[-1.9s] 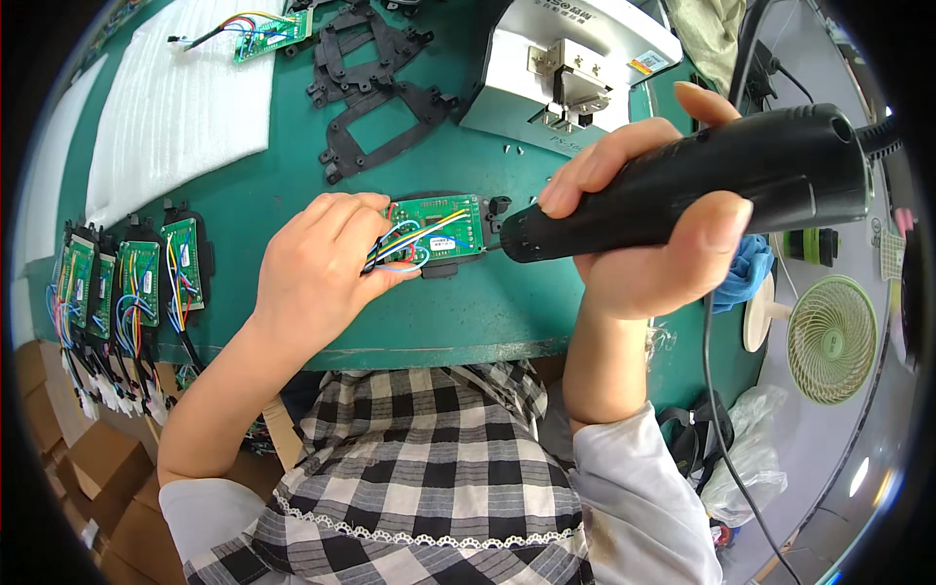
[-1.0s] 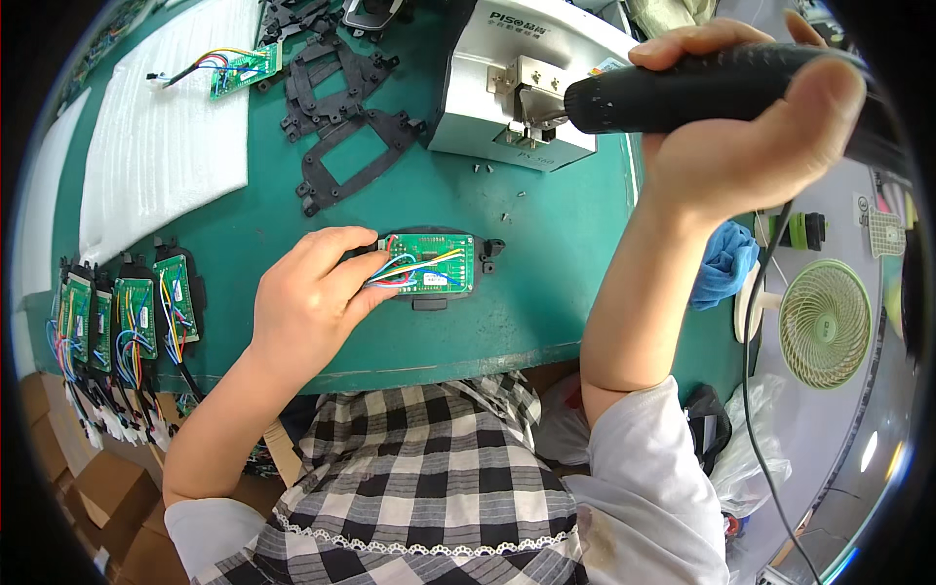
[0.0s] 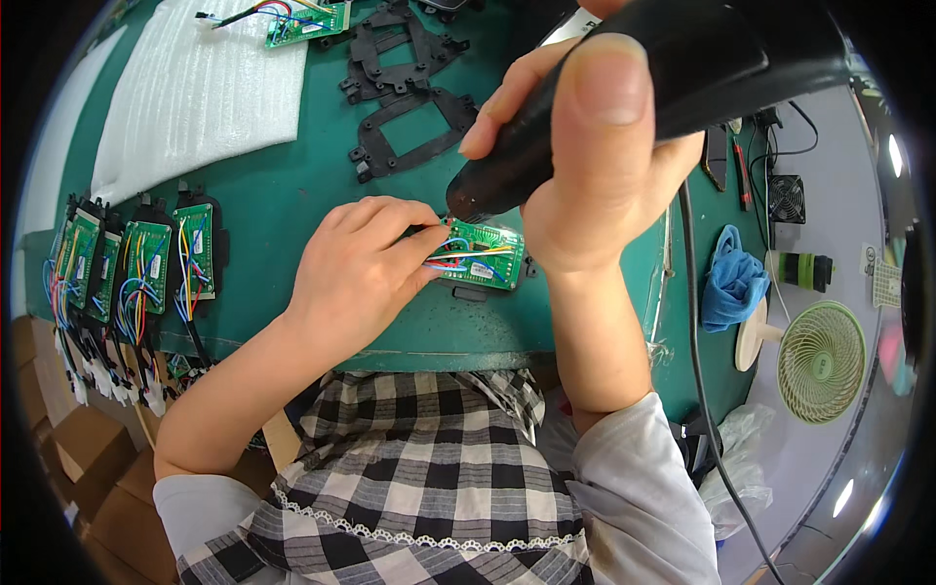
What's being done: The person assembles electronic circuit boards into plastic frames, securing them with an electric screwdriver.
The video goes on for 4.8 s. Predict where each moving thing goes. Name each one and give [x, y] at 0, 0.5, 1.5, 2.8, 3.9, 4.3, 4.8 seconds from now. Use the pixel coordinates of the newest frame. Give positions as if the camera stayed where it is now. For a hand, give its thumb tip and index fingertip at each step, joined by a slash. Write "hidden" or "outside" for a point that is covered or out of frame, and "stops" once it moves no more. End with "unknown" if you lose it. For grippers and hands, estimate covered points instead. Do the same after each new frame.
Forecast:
black electric screwdriver: [643, 95] [590, 85] [708, 188] [699, 213] [698, 227] [703, 222] [778, 145]
green wired circuit board in black frame: [475, 254] [476, 263] [475, 253] [187, 192] [157, 242] stops
green circuit board with colored wires: [309, 22] [309, 22] [309, 22] [309, 22] [309, 22] [299, 19] [443, 157]
black plastic frame: [395, 53] [395, 53] [395, 53] [395, 53] [439, 242] [458, 254] [458, 254]
left hand: [423, 271]/[438, 235] [427, 266]/[445, 234] [418, 247]/[436, 228] [204, 245]/[162, 191] [400, 209]/[395, 186] [269, 34]/outside [355, 183]/[377, 111]
right hand: [713, 86]/outside [533, 104]/[498, 18] [825, 212]/[701, 61] [801, 218]/[747, 139] [791, 238]/[759, 163] [801, 241]/[757, 162] [884, 154]/[827, 87]

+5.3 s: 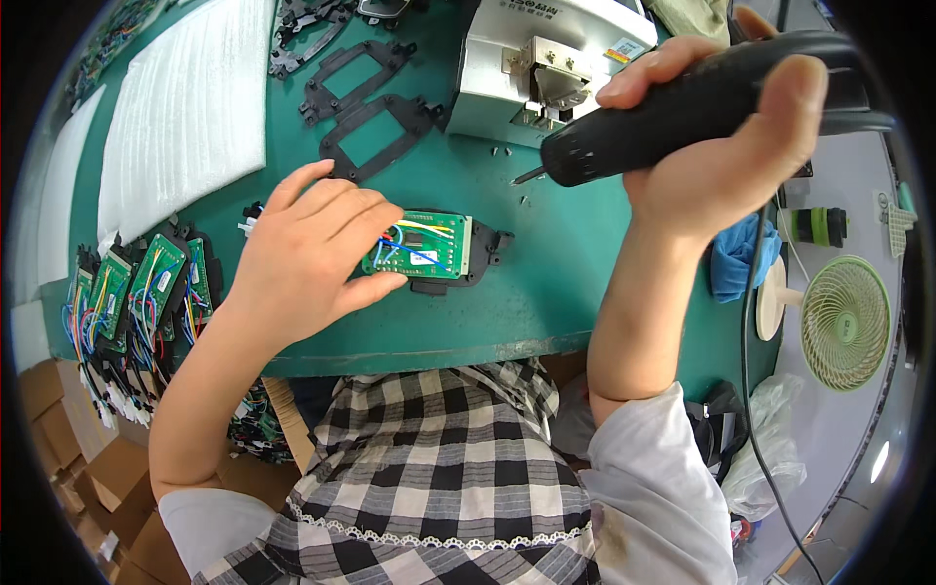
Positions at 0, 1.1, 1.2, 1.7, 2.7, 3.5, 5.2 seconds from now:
black electric screwdriver: [695, 110] [666, 149] [658, 142] [687, 132] [663, 171] [747, 74] [730, 52]
green circuit board with colored wires: [418, 244] [435, 250] [435, 249] [439, 248] [436, 238] [450, 241] [440, 241]
left hand: [385, 275]/[387, 214] [409, 282]/[418, 219] [409, 282]/[418, 219] [411, 291]/[415, 225] [420, 278]/[411, 211] [413, 282]/[405, 230] [414, 250]/[405, 225]

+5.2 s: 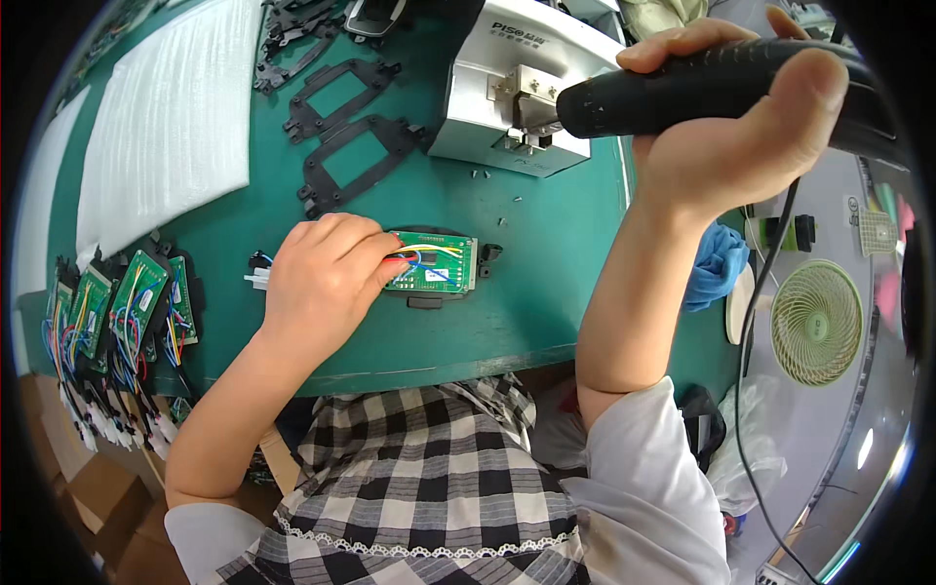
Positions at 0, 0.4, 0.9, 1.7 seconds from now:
black electric screwdriver: [709, 91] [661, 138] [510, 161] [634, 190]
left hand: [397, 269]/[388, 244] [399, 258]/[396, 241] [385, 256]/[396, 238] [422, 298]/[429, 214]
right hand: [839, 80]/[743, 2] [799, 125]/[672, 19] [440, 243]/[452, 66] [741, 161]/[654, 86]

